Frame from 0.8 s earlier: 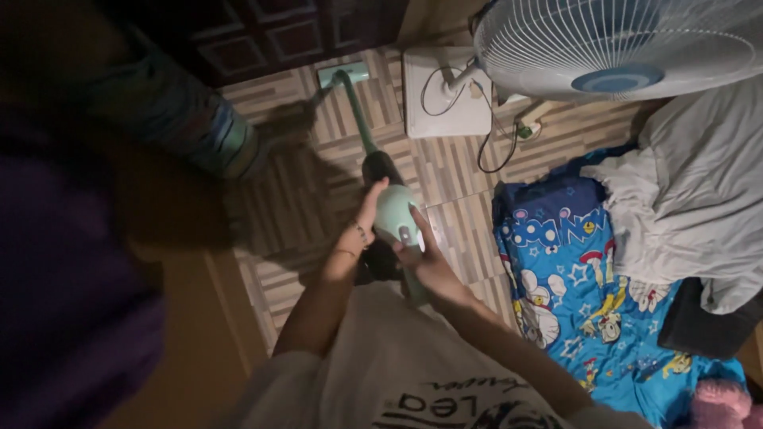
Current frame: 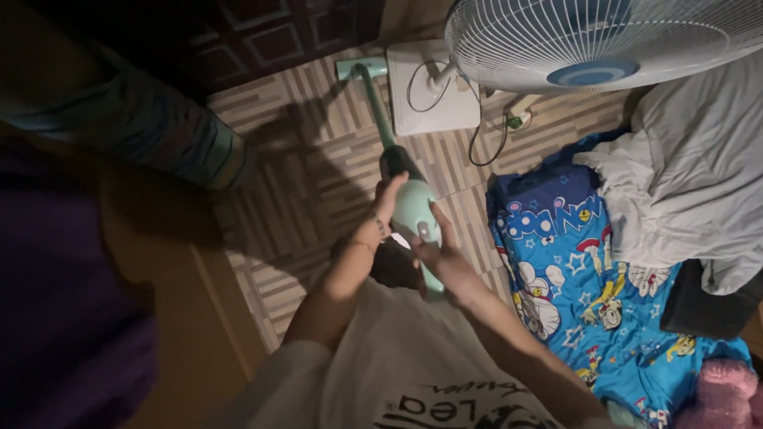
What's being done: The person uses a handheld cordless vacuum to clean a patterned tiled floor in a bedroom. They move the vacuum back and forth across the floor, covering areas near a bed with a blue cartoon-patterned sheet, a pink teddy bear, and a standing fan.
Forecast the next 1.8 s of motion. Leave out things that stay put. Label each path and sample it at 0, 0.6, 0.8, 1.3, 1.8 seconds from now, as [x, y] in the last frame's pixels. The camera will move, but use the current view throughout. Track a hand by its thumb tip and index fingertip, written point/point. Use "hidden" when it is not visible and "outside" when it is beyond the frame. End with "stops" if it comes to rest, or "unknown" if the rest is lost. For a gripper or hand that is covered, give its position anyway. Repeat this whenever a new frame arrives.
mint green cordless stick vacuum: [402, 179] [400, 197] [396, 209] [395, 229] [402, 239]
left hand: [421, 167]/[400, 178] [414, 185]/[396, 194] [411, 204]/[382, 207] [416, 225]/[395, 235] [415, 231]/[393, 244]
right hand: [407, 237]/[429, 204] [409, 255]/[429, 225] [408, 270]/[426, 240] [409, 293]/[425, 261] [410, 302]/[426, 275]

